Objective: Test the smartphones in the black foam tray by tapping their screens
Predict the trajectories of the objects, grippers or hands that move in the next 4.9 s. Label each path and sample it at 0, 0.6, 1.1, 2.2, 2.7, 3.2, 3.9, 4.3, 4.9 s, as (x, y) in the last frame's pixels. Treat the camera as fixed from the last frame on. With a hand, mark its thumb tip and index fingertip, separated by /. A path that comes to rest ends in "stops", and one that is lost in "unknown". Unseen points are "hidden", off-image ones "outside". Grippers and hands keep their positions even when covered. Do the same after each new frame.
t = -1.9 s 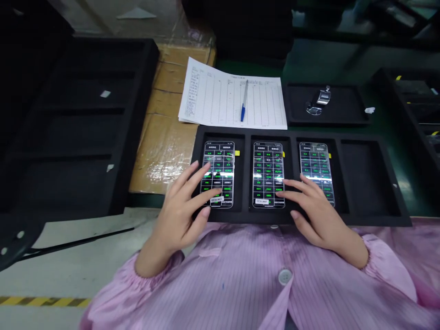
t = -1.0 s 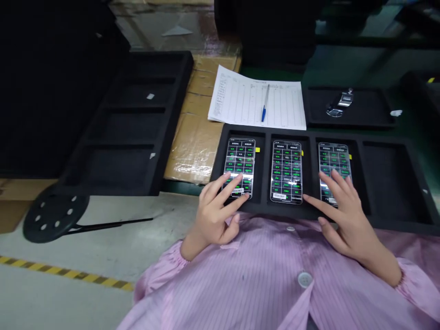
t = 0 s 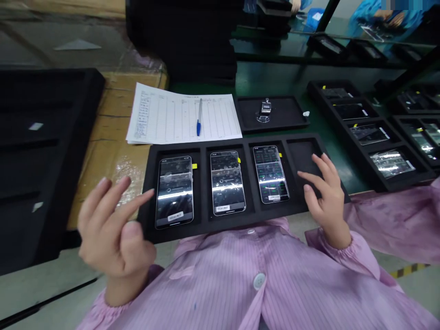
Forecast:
left hand: (132, 229)/(149, 197) (108, 206)/(118, 211) (109, 198)/(122, 203) (119, 196)/(117, 193) (116, 199)/(121, 190) (119, 197)/(119, 188) (120, 197)/(119, 188) (119, 198)/(119, 189) (132, 178)/(141, 166)
right hand: (307, 187)/(298, 176) (294, 177)/(284, 176) (287, 177)/(279, 177) unknown

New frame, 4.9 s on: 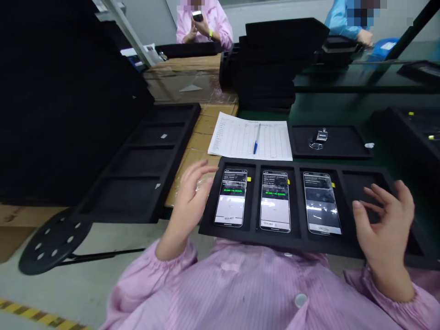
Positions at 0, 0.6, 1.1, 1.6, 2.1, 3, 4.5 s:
smartphone with yellow tab: (232, 196) (232, 196) (232, 196) (232, 196) (232, 196) (259, 171) (238, 204)
left hand: (215, 178)/(220, 170) (228, 173)/(230, 167) (222, 222)/(235, 207) (220, 180)/(228, 171) unknown
right hand: (353, 204)/(371, 183) (320, 217)/(321, 200) (289, 231)/(285, 211) (383, 224)/(356, 204) (392, 221)/(360, 205) (272, 238)/(266, 216) (335, 221)/(326, 229)

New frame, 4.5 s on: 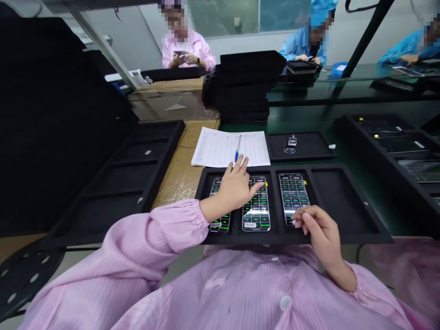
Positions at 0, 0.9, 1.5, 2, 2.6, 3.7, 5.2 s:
smartphone with yellow tab: (256, 205) (256, 192) (248, 174) (261, 206) stops
smartphone with yellow tab: (295, 199) (295, 199) (295, 199) (295, 199) (302, 199) (293, 160) (298, 199)
small metal USB plugs: (300, 211) (291, 214) (283, 217) (322, 201) (327, 205) hidden (307, 148)
left hand: (263, 183)/(248, 176) (260, 195)/(252, 174) (258, 176)/(247, 165) (282, 184)/(279, 177) (296, 175)/(291, 174) (305, 161)/(286, 148) (190, 179)/(199, 169)
right hand: (302, 213)/(297, 221) (296, 216)/(302, 216) (293, 216)/(298, 230) (328, 204)/(326, 213) (334, 207)/(333, 215) (316, 205)/(310, 207) (321, 130)/(322, 136)

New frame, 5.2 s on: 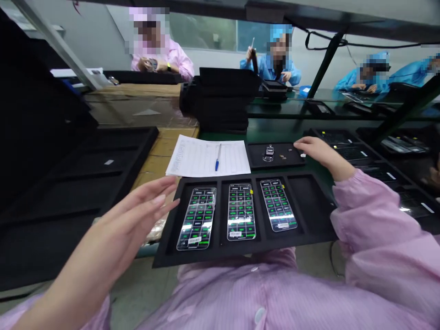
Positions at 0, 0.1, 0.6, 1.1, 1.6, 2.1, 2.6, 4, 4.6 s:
left hand: (166, 191)/(176, 180) (169, 199)/(172, 187) (179, 209)/(182, 200) (192, 194)/(187, 175) (215, 218)/(195, 178) (209, 205)/(199, 172) (206, 207)/(219, 186) (175, 213)/(172, 199) (174, 217)/(151, 197)
right hand: (294, 141)/(295, 146) (299, 157)/(297, 158) (298, 201)/(291, 198) (289, 201)/(284, 200) (287, 202)/(283, 201) (285, 202)/(283, 200) (285, 203)/(282, 200) (253, 220)/(252, 215) (250, 215)/(248, 208)

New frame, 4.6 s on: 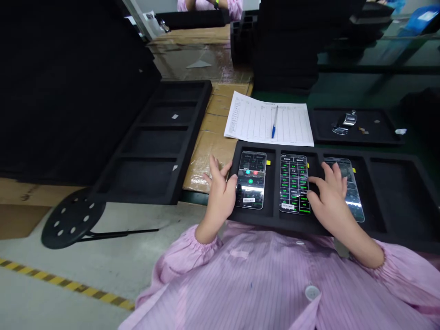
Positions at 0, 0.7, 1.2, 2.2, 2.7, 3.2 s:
left hand: (233, 176)/(213, 153) (230, 174)/(243, 160) (244, 184)/(253, 167) (246, 193)/(263, 171) (246, 190)/(266, 170) (246, 190)/(266, 169)
right hand: (309, 191)/(304, 183) (309, 190)/(305, 182) (305, 190)/(295, 177) (361, 192)/(347, 182) (375, 199)/(364, 187) (369, 200)/(353, 189)

